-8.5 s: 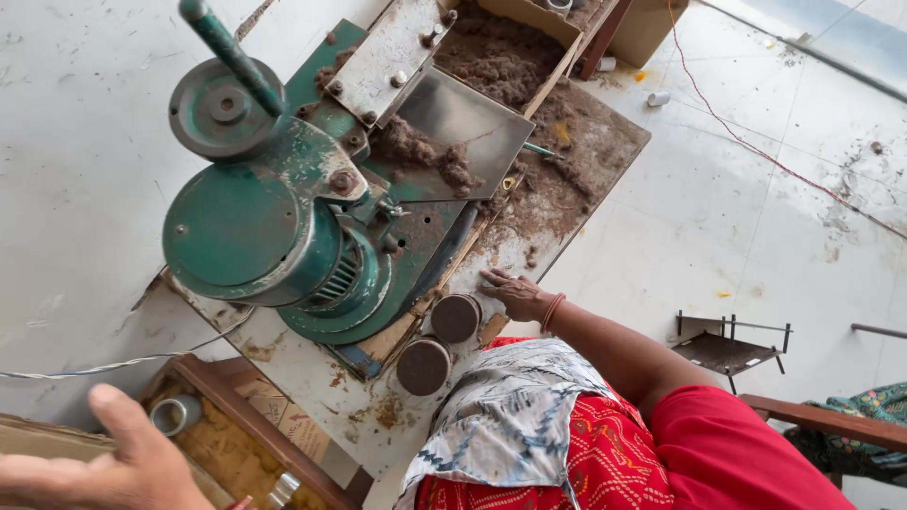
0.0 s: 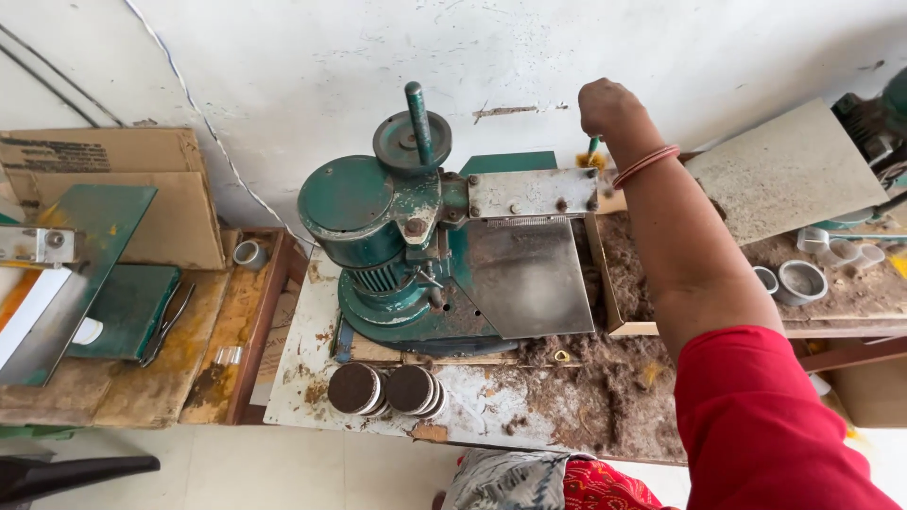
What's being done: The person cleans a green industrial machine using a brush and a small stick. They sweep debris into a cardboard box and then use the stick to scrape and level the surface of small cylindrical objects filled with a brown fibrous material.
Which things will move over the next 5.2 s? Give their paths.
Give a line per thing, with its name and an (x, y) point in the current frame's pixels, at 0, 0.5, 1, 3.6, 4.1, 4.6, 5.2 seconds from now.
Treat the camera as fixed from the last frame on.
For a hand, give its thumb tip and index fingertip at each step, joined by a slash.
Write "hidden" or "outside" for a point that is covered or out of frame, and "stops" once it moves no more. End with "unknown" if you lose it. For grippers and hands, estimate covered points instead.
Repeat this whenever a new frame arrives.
green-handled brush with yellow bristles: (591, 152) (611, 191) hidden (496, 306) (496, 306) hidden hidden
small stick-like wire brush: hidden hidden hidden hidden (570, 429) (647, 423) (638, 393)
white cylinder of brown fibers: (411, 388) (411, 388) (411, 388) (411, 388) (411, 388) (462, 388) (610, 383)
right hand: (584, 129)/(588, 133) (612, 158)/(613, 161) (577, 300)/(573, 298) (525, 299)/(515, 296) (564, 469)/(559, 439) (647, 450)/(640, 435) (665, 415)/(651, 386)

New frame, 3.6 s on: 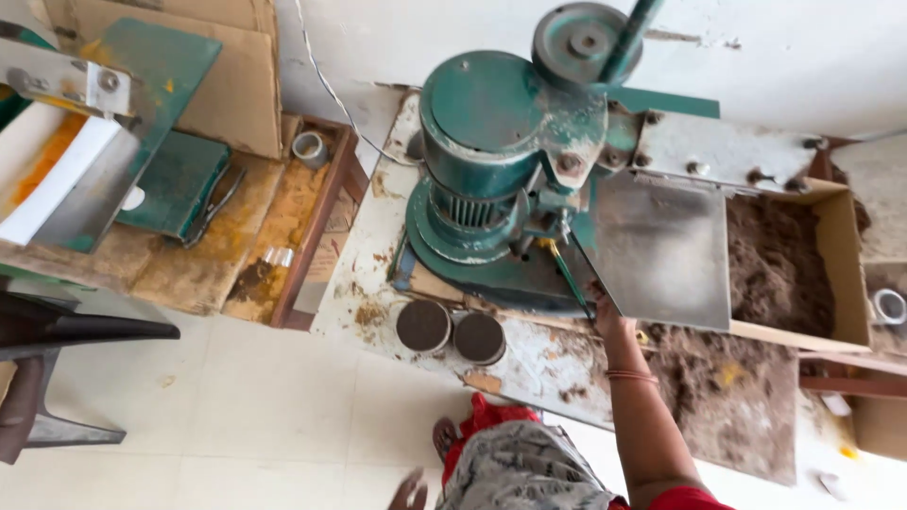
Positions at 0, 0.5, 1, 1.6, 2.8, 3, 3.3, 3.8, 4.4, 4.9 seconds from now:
small stick-like wire brush: hidden (662, 452) (752, 465) (771, 440) (749, 437) (735, 408) (759, 361) (756, 432) (775, 386) (765, 412)
white cylinder of brown fibers: (479, 337) (479, 337) (545, 377) (738, 420) (761, 416) (750, 414) (757, 427) (769, 427) (835, 465) (823, 460)
left hand: (425, 481)/(418, 454) (513, 384)/(465, 346) (571, 390)/(518, 360) (745, 445)/(694, 388) (758, 443)/(726, 386) (746, 437)/(718, 392) (744, 447)/(721, 391) (756, 448)/(740, 413) (819, 506)/(791, 428) (812, 501)/(782, 422)
right hand: (613, 278)/(600, 271) (647, 496)/(644, 458) (748, 497)/(738, 475) (796, 472)/(792, 437) (762, 456)/(780, 423) (747, 428)/(759, 397) (772, 397)/(766, 384) (770, 442)/(778, 415) (797, 414)/(801, 392) (802, 408)/(811, 388)

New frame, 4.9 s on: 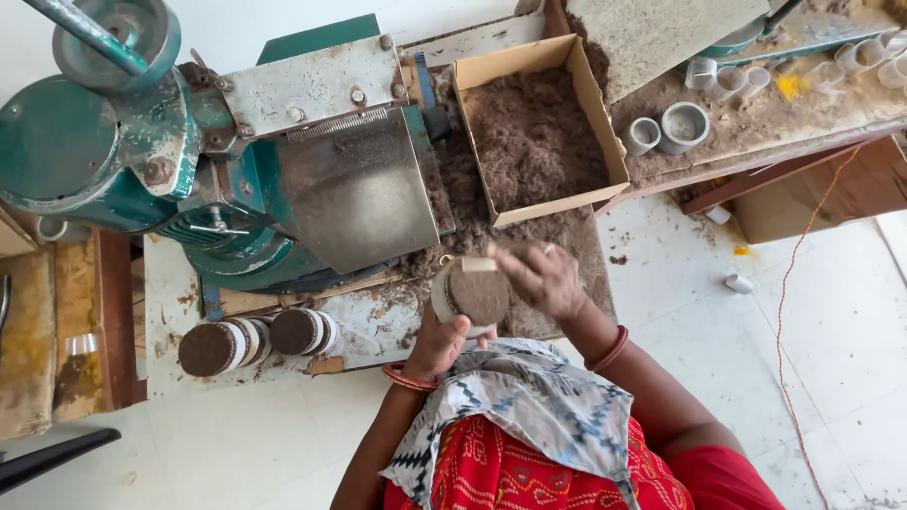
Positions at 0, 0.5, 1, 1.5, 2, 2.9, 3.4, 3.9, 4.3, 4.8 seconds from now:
small stick-like wire brush: (482, 264) (483, 294) (487, 295) (481, 303) (477, 292) (489, 309) (504, 293) (499, 295) (494, 209) (484, 218)
white cylinder of brown fibers: (472, 295) (467, 292) (470, 292) (460, 287) (457, 280) (455, 281) (453, 277) (451, 280) (494, 323) (493, 320)
left hand: (474, 334)/(481, 269) (465, 321)/(473, 264) (464, 323)/(467, 259) (459, 316)/(449, 253) (457, 318)/(447, 254) (450, 317)/(442, 249) (457, 313)/(438, 246) (448, 316)/(435, 248) (471, 344)/(465, 269) (475, 350)/(465, 268)
right hand: (516, 243)/(504, 225) (508, 266)/(488, 253) (505, 269)/(491, 256) (500, 288)/(486, 279) (504, 287)/(485, 272) (521, 274)/(511, 260) (519, 273)/(511, 253) (523, 272)/(512, 255) (517, 239)/(500, 218) (508, 249)/(492, 225)

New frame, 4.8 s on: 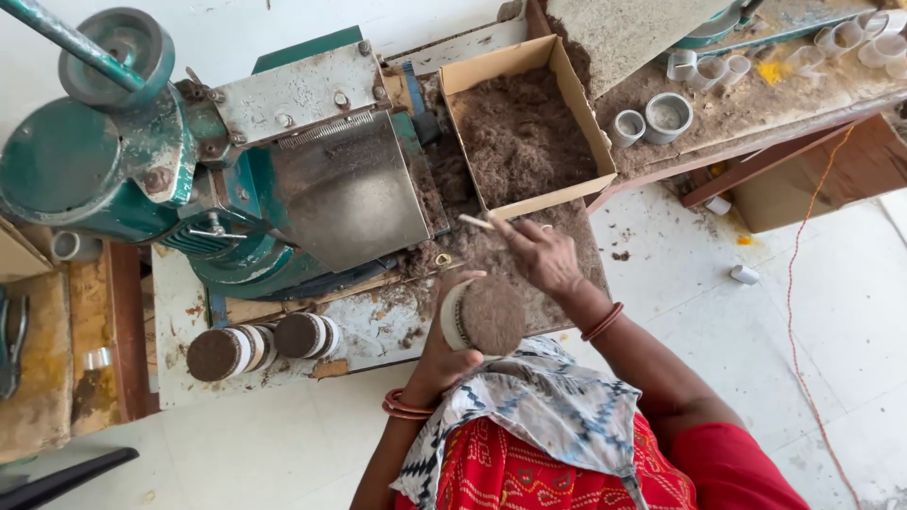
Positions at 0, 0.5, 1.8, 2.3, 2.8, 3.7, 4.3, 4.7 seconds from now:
small stick-like wire brush: (478, 222) (466, 271) (460, 226) (549, 239) (544, 232) (486, 291) (507, 242) (473, 261)
white cylinder of brown fibers: (483, 315) (458, 286) (475, 322) (355, 223) stops
white cylinder of brown fibers: (299, 336) (299, 336) (299, 336) (299, 336) (294, 313) (467, 268) (458, 266) (466, 276)
left hand: (469, 346)/(458, 270) (453, 311)/(448, 260) (467, 354)/(466, 275) (402, 257)/(323, 237) (333, 304)/(275, 321) (477, 294)/(453, 249) (469, 294)/(442, 244) (470, 300)/(456, 249)
right hand: (503, 251)/(485, 228) (494, 283)/(471, 258) (494, 245)/(475, 224) (549, 258)/(550, 230) (543, 256)/(543, 230) (512, 296)/(494, 269) (522, 267)/(517, 239) (498, 271)/(478, 241)

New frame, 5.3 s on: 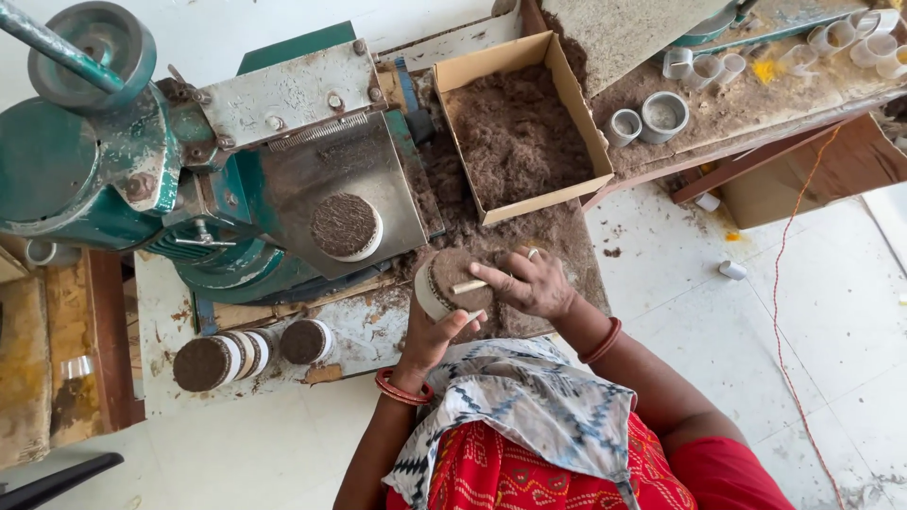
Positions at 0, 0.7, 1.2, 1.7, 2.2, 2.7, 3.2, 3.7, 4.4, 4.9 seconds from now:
small stick-like wire brush: (471, 286) (462, 278) (463, 287) (466, 280) (472, 297) (472, 303) (461, 304) (473, 228) (476, 195) (466, 182)
white cylinder of brown fibers: (453, 286) (448, 294) (449, 298) (449, 288) (446, 282) (440, 280) (432, 288) (427, 296) (437, 319) (481, 344)
left hand: (461, 311)/(442, 253) (458, 322)/(451, 268) (459, 334)/(445, 265) (455, 321)/(438, 253) (451, 310)/(438, 253) (441, 314)/(424, 255) (436, 319)/(423, 256) (419, 320)/(413, 257) (426, 347)/(423, 274) (465, 372)/(454, 280)
right hand: (490, 285)/(469, 265) (489, 253)/(468, 238) (487, 259)/(470, 240) (484, 270)/(468, 257) (490, 286)/(471, 277) (495, 287)/(479, 282) (496, 280)/(477, 271) (478, 261)/(469, 238) (475, 245)/(466, 218) (482, 222)/(467, 197)

